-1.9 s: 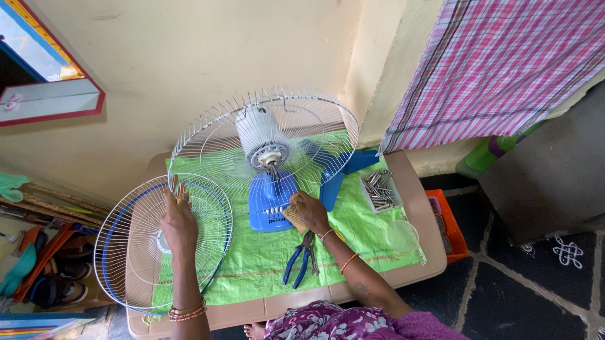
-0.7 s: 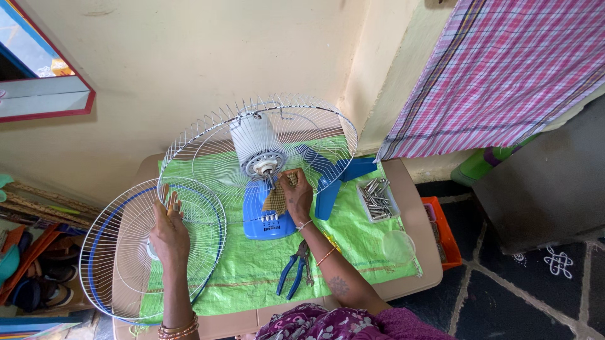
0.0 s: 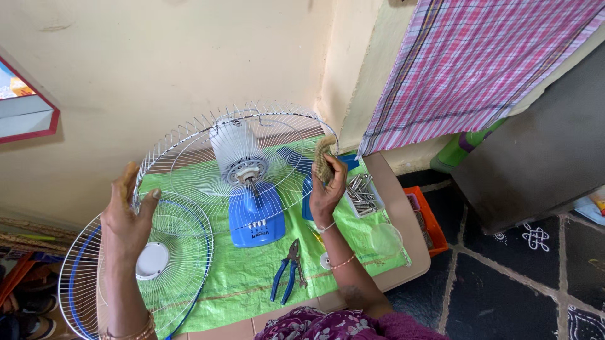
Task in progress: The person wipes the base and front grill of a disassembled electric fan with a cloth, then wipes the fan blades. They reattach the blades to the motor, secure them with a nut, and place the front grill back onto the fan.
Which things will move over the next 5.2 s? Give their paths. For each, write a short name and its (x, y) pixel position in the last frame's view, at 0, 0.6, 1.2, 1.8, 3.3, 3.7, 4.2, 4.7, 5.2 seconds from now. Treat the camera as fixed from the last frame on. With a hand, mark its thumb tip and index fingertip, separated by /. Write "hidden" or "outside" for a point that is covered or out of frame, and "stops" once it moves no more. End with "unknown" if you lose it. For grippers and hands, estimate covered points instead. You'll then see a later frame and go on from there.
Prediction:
brown checked cloth: (324, 158) (295, 169) (206, 151) (265, 236) (261, 297) (251, 293) (245, 285) stops
blue-handled pliers: (286, 270) (286, 270) (286, 270) (286, 270) (286, 270) (286, 263) (294, 259) (297, 251) (284, 255)
white round blade nut: (326, 261) (326, 261) (326, 261) (326, 261) (326, 261) (326, 261) (339, 249) (364, 232) (364, 232)
small metal spanner: (301, 274) (301, 274) (301, 274) (301, 274) (301, 274) (301, 274) (301, 274) (310, 262) hidden
left hand: (157, 191)/(132, 166) (150, 182)/(145, 170) (147, 207)/(131, 164) (164, 248)/(153, 237) (229, 290)/(259, 274) (243, 286)/(243, 277) (266, 272)/(257, 258) (306, 272)/(285, 260) (290, 278)/(267, 264)
right hand: (311, 168)/(322, 157) (290, 180)/(289, 176) (217, 161)/(220, 146) (274, 246)/(269, 241) (256, 285)/(255, 277) (288, 270)/(285, 254) (332, 261)/(331, 244) (313, 263)/(306, 256) (308, 265)/(301, 248)

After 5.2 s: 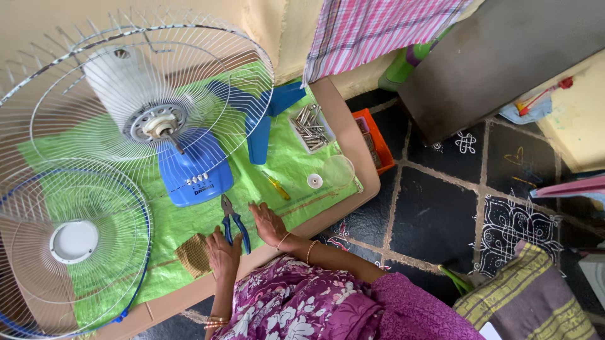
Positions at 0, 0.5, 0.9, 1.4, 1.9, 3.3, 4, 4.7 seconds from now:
blue-handled pliers: (233, 223) (233, 223) (233, 223) (233, 223) (233, 223) (233, 223) (233, 223) (225, 237)
yellow-handled screwdriver: (278, 187) (272, 181) (285, 178) (306, 173) stops
left hand: (242, 237)/(216, 226) (244, 247)/(219, 227) (260, 237)/(247, 210) (269, 217)/(262, 190) (273, 218)/(257, 180) (273, 230)/(257, 203) (267, 214)/(252, 194) (182, 258)/(165, 251)
right hand: (261, 220)/(252, 204) (273, 196)/(270, 184) (288, 189)/(281, 180) (348, 149)/(347, 149) (337, 143)/(342, 145) (272, 159)/(273, 142) (284, 203)/(282, 184) (236, 236)/(232, 214)

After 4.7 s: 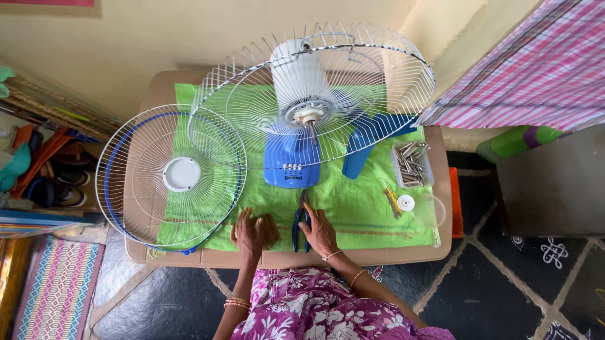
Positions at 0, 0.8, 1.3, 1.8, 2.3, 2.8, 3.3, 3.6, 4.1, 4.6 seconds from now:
brown checked cloth: (266, 231) (267, 226) (267, 226) (267, 226) (267, 226) (267, 226) (267, 226) (267, 225) (266, 224) (291, 220)
blue three-blade fan propeller: (369, 130) (369, 130) (369, 130) (369, 130) (377, 126) (381, 141) (375, 241) (262, 239) (167, 255) (184, 245)
blue-handled pliers: (302, 220) (331, 218) stops
white round blade nut: (406, 202) (406, 202) (421, 198) (365, 207) stops
left hand: (257, 221)/(245, 209) (209, 207)/(220, 213) unknown
right hand: (307, 223)/(311, 203) (355, 222)/(361, 212) (416, 206)/(417, 195) (374, 208)/(374, 198) (367, 159)/(377, 153) (381, 166)/(391, 159) (351, 276)/(362, 266) (274, 276)/(279, 260) (264, 224)/(279, 212) (285, 228)/(296, 217)

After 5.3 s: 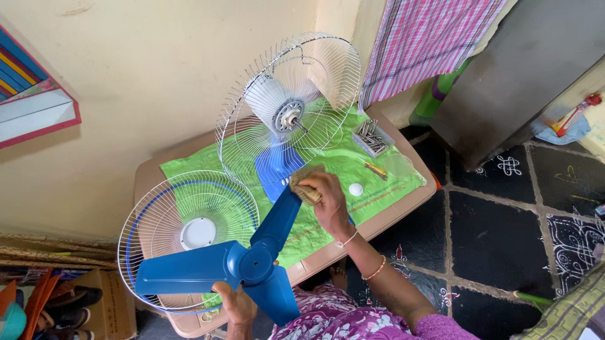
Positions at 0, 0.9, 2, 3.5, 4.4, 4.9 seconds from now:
brown checked cloth: (306, 185) (257, 214) (266, 240) (259, 206) (238, 217) (243, 242)
blue three-blade fan propeller: (254, 264) (299, 265) (275, 254) (253, 234) (237, 221) (247, 221)
left hand: (216, 288)/(245, 253) (296, 277)/(292, 260) (262, 265)/(273, 254) (193, 253)/(223, 208) (190, 254)/(213, 189) (199, 265)/(215, 194)
right hand: (301, 199)/(300, 186) (259, 232)/(252, 221) (263, 254)/(258, 245) (268, 214)/(255, 206) (250, 234)/(239, 225) (242, 255)/(232, 243)

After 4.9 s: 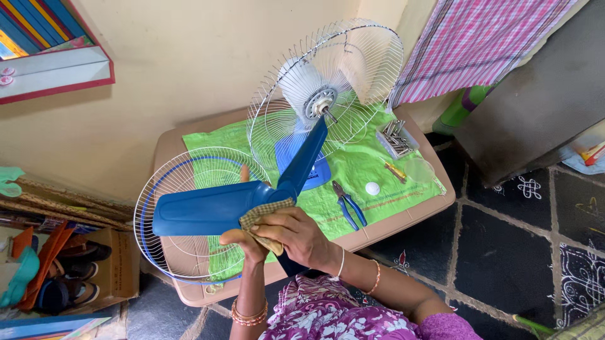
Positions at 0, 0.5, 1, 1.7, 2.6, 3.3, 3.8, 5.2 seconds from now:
brown checked cloth: (265, 225) (278, 233) (264, 219) (278, 243) (298, 248) (306, 219) (306, 216) (297, 230)
blue three-blade fan propeller: (269, 206) (283, 212) (269, 216) (263, 206) (265, 208) (279, 219) (278, 223) (304, 254)
left hand: (224, 240)/(243, 175) (243, 241)/(254, 187) (234, 242)/(245, 191) (201, 256)/(225, 190) (198, 259)/(227, 187) (215, 240)/(250, 191) (214, 237)/(258, 190) (318, 253)/(313, 227)
right hand: (264, 236)/(258, 223) (271, 239)/(269, 226) (263, 230)/(255, 220) (278, 255)/(272, 242) (297, 266)/(289, 256) (305, 227)/(302, 215) (302, 225)/(298, 213) (291, 247)/(292, 237)

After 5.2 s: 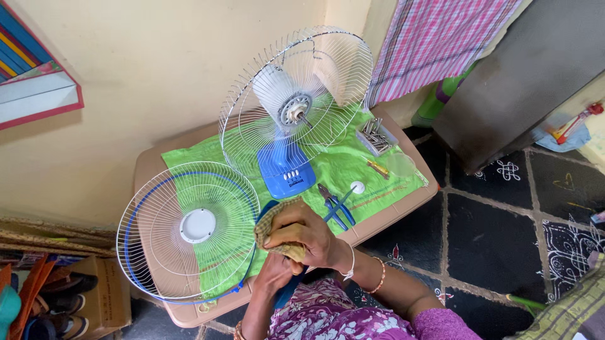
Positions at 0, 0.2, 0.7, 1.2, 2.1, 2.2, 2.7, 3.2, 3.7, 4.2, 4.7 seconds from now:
brown checked cloth: (279, 231) (293, 238) (359, 220) (403, 203) (337, 209) (339, 203) (331, 204) (336, 192) (357, 169) (346, 168) (322, 208)
blue three-blade fan propeller: (293, 255) (277, 231) (336, 199) (339, 211) (322, 212) (322, 213) (317, 209) (319, 219) (314, 219) (299, 215) (302, 215)
left hand: (307, 252)/(300, 227) (295, 252)/(277, 197) (348, 229)/(324, 174) (317, 202)/(324, 197) (316, 209)/(305, 183) (313, 210)/(299, 182) (311, 216)/(290, 182) (313, 224)/(295, 184) (306, 226)/(289, 187) (294, 221)/(280, 184) (294, 224)/(271, 185)
right hand: (274, 250)/(274, 239) (287, 249)/(285, 240) (336, 208)/(358, 197) (407, 186)/(418, 176) (337, 214)/(330, 202) (345, 212)/(336, 202) (338, 214)/(329, 197) (345, 191)/(339, 176) (355, 181)/(347, 163) (344, 178)/(339, 165) (326, 220)/(317, 202)

